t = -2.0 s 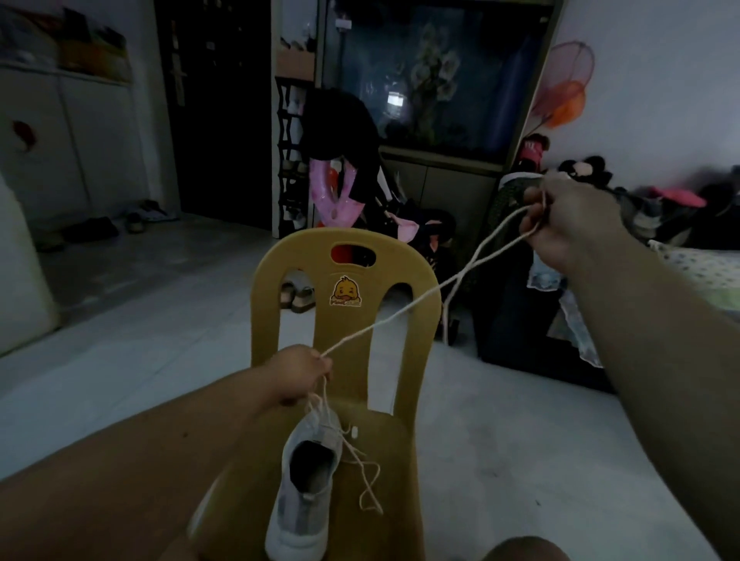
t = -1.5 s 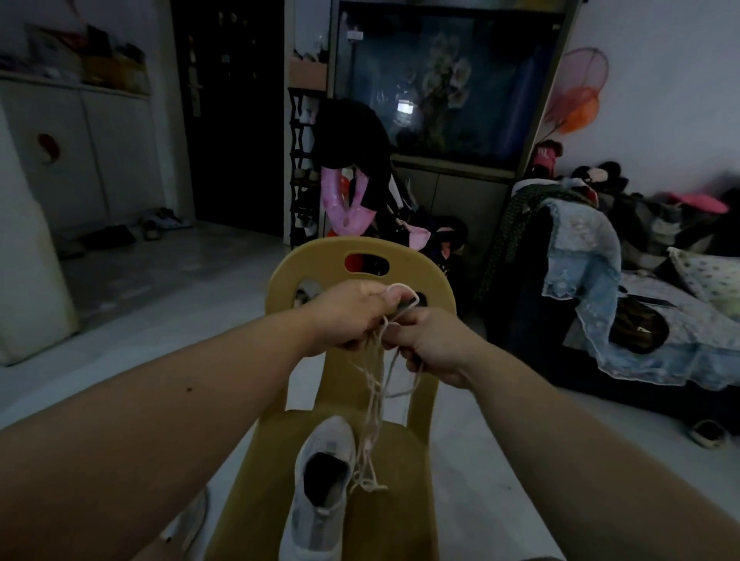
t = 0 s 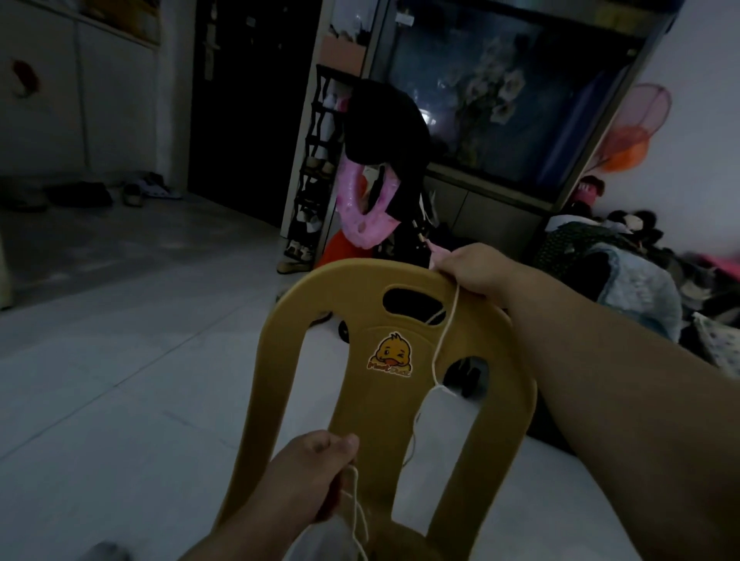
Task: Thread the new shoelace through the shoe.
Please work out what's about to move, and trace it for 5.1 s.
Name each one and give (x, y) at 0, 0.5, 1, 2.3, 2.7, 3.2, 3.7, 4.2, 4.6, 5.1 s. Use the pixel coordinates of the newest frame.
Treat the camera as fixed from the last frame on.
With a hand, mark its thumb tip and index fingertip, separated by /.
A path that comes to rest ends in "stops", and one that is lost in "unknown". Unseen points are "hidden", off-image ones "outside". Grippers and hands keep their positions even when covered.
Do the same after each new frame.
white and grey sneaker: (321, 546) (321, 546) (321, 546) (321, 546) (321, 546) outside outside stops
white shoelace: (357, 511) outside outside outside outside outside outside outside outside outside
white knotted shoelace: (437, 368) (438, 371) (439, 384) stops
left hand: (352, 427)/(356, 459) (363, 449)/(364, 473) (363, 493)/(371, 515) (321, 499)/(327, 527) (369, 535)/(369, 554) outside/(351, 546) outside/(330, 522) outside/(328, 522) outside/(328, 524) outside/(348, 543)
right hand: (433, 259)/(433, 283) (461, 285)/(451, 295) (429, 471)/(411, 486) (477, 489)/(467, 503) (376, 535)/(364, 512) (402, 538)/(398, 551) outside outside outside outside

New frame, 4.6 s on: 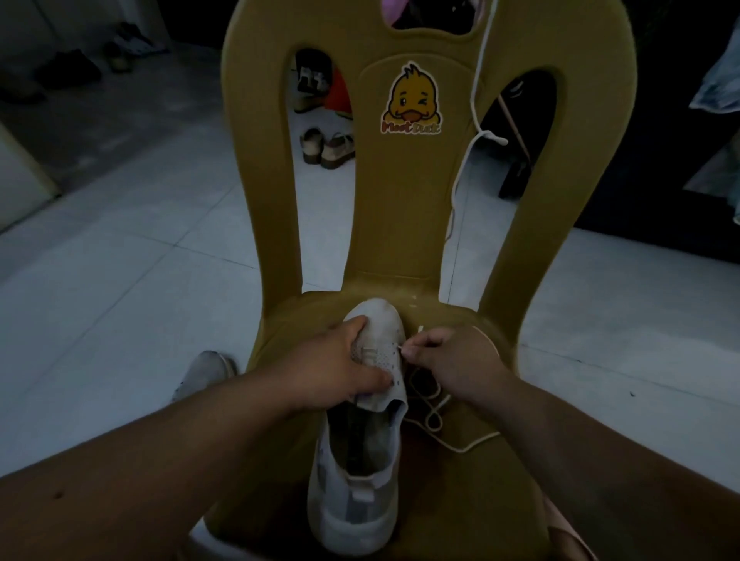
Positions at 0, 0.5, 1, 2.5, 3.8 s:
white shoelace: (436, 416) (428, 419) (432, 423) (444, 445) (446, 448)
left hand: (398, 374)/(368, 306) (399, 372)/(389, 317) (393, 328)/(397, 334) (370, 341)/(349, 319) (369, 342)/(350, 323)
right hand: (400, 342)/(400, 348) (400, 338)/(396, 337) (386, 332)/(386, 325) (371, 317)/(355, 315) (365, 328)/(336, 302)

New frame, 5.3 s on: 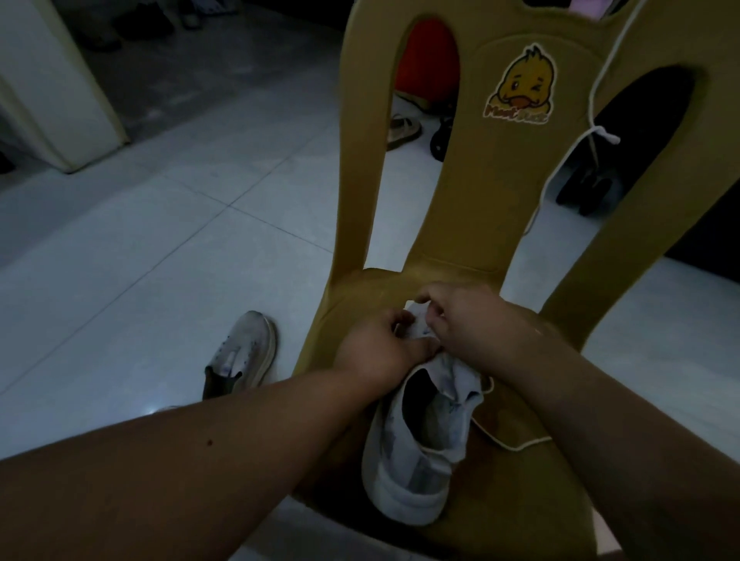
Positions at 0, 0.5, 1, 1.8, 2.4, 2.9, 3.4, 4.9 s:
left hand: (438, 333)/(412, 306) (439, 350)/(412, 308) (432, 347)/(412, 306) (424, 333)/(409, 310) (420, 325)/(418, 318) (417, 329)/(421, 323) (432, 339)/(410, 318) (415, 323)/(419, 347)
right hand: (427, 308)/(409, 292) (435, 323)/(421, 318) (431, 325)/(413, 328) (428, 327)/(417, 327) (433, 316)/(423, 318) (433, 319)/(414, 301) (431, 329)/(423, 325) (413, 320)/(409, 322)

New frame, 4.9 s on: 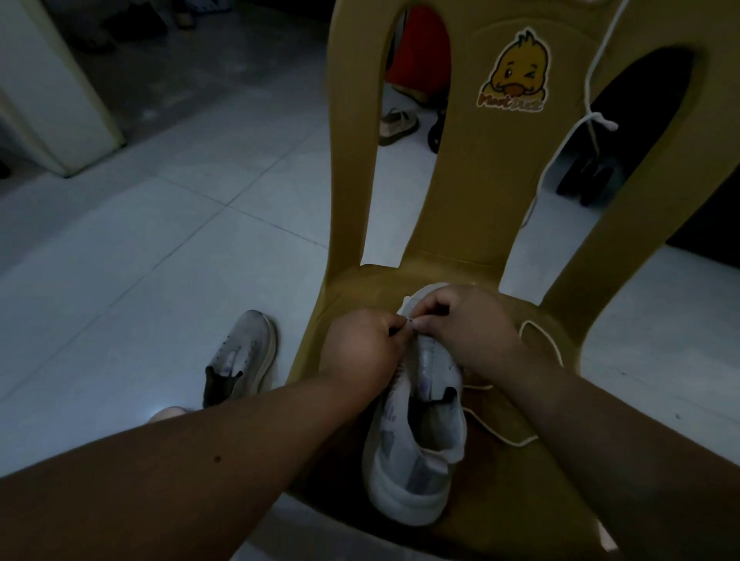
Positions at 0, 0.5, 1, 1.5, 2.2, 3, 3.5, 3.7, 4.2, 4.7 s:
left hand: (411, 318)/(416, 343) (416, 316)/(414, 335) (413, 322)/(411, 333) (418, 319)/(412, 323) (416, 322)/(410, 318) (417, 322)/(412, 322) (419, 329)/(409, 324) (421, 329)/(412, 326) (416, 325)/(416, 330) (408, 319)/(412, 320)
right hand: (409, 316)/(406, 318) (411, 305)/(411, 307) (419, 311)/(406, 317) (413, 314)/(407, 303) (426, 300)/(408, 290) (425, 305)/(413, 297) (432, 317)/(419, 316) (430, 319)/(420, 324) (421, 312)/(416, 321) (425, 308)/(408, 303)

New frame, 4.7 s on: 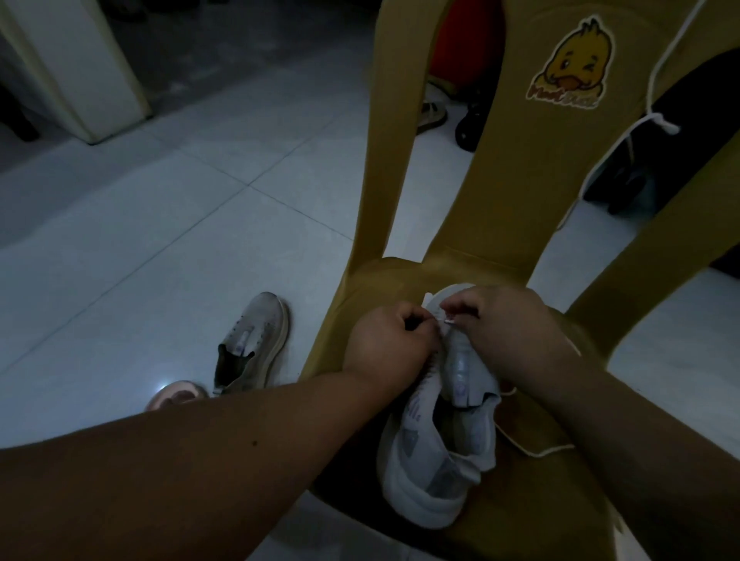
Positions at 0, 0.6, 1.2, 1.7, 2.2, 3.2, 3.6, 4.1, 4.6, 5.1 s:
white shoelace: (523, 449) (525, 447) (455, 325) (504, 422) (415, 266) (528, 412) outside hidden hidden (524, 366)
left hand: (433, 314)/(436, 315) (420, 260)/(434, 276) (413, 249)/(413, 263) (453, 296)/(442, 314) (295, 68)/(305, 89) outside/(641, 28) unknown
right hand: (452, 304)/(433, 297) (429, 326)/(428, 321) (428, 326)/(433, 315) (434, 315)/(426, 308) (426, 321)/(434, 316) outside unknown

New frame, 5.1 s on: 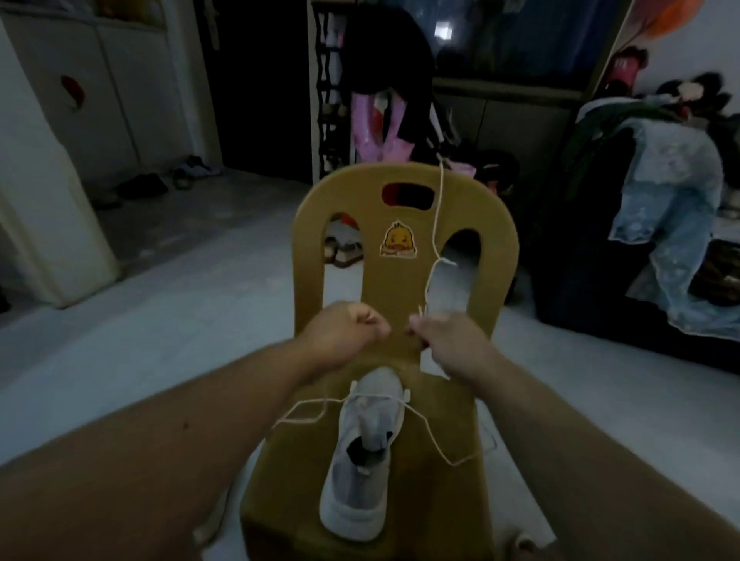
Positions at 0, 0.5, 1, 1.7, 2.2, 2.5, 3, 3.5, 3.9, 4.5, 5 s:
white and grey sneaker: (363, 453) (364, 429) (363, 431) (349, 426) (345, 430) (346, 430) (346, 429) (347, 428) (343, 417) stops
white shoelace: (382, 397) (429, 463) (430, 441) (356, 392) (355, 393) (357, 393) (359, 398) (363, 391) stops
left hand: (388, 321)/(392, 330) (402, 400)/(402, 391) (399, 402)/(404, 393) (361, 416)/(354, 403) (356, 416)/(356, 414) (357, 409)/(357, 410) (366, 410)/(364, 393) (352, 411)/(352, 400) (346, 390)/(352, 400) (354, 399)/(365, 388) (350, 397)/(361, 402)
right hand: (411, 311)/(404, 335) (403, 402)/(402, 418) (408, 392)/(414, 411) (368, 379)/(362, 381) (368, 392)/(368, 398) (374, 390)/(376, 401) (366, 391)/(364, 398) (373, 387)/(373, 391) (379, 390)/(380, 395) stops

